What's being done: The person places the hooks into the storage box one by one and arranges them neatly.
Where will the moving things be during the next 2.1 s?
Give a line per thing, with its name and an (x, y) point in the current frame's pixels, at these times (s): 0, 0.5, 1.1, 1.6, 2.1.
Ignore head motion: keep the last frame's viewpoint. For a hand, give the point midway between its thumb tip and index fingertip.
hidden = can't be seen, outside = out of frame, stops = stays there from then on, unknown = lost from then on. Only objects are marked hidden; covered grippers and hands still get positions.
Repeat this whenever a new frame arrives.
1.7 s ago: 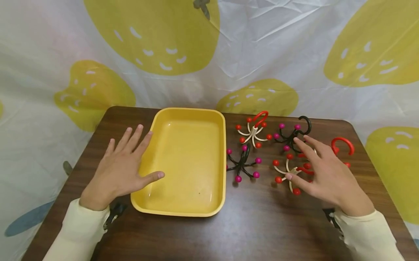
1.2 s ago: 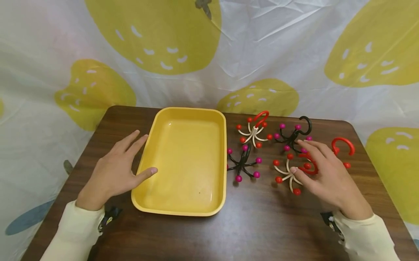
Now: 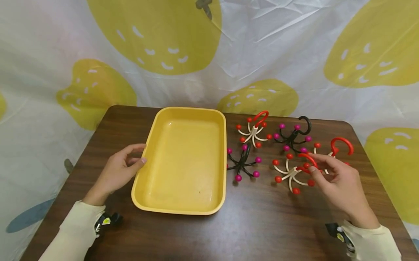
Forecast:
cream and red multi-prong hook: (293, 172) (293, 171) (295, 171) (296, 166) (296, 148)
right hand: (305, 160) (307, 159) (309, 156) (313, 148) (315, 129)

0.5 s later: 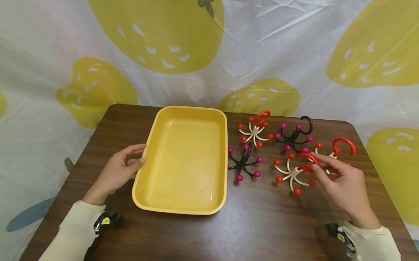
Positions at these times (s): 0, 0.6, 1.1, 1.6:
cream and red multi-prong hook: (295, 172) (296, 172) (297, 166) (298, 149)
right hand: (308, 159) (311, 156) (315, 149) (318, 130)

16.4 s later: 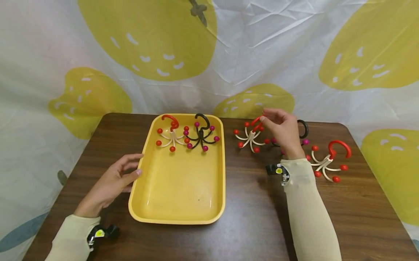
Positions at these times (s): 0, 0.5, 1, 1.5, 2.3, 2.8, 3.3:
cream and red multi-prong hook: (252, 135) (252, 135) (252, 135) (250, 133) (250, 131) (243, 134) (228, 141)
right hand: (261, 115) (258, 119) (258, 120) (258, 119) (262, 113) (256, 114) (240, 118)

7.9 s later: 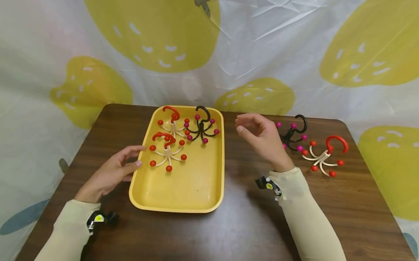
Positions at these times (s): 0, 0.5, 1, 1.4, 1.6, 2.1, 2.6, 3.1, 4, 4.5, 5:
black and pink multi-prong hook: (290, 133) (290, 133) (290, 133) (290, 133) (290, 133) (290, 133) (289, 133) (289, 132) (280, 131) (265, 133) (247, 136)
right hand: (238, 124) (274, 121) (301, 118) (307, 117) (304, 118) (298, 120) (301, 120) (303, 118) (296, 114) (281, 114) (260, 116)

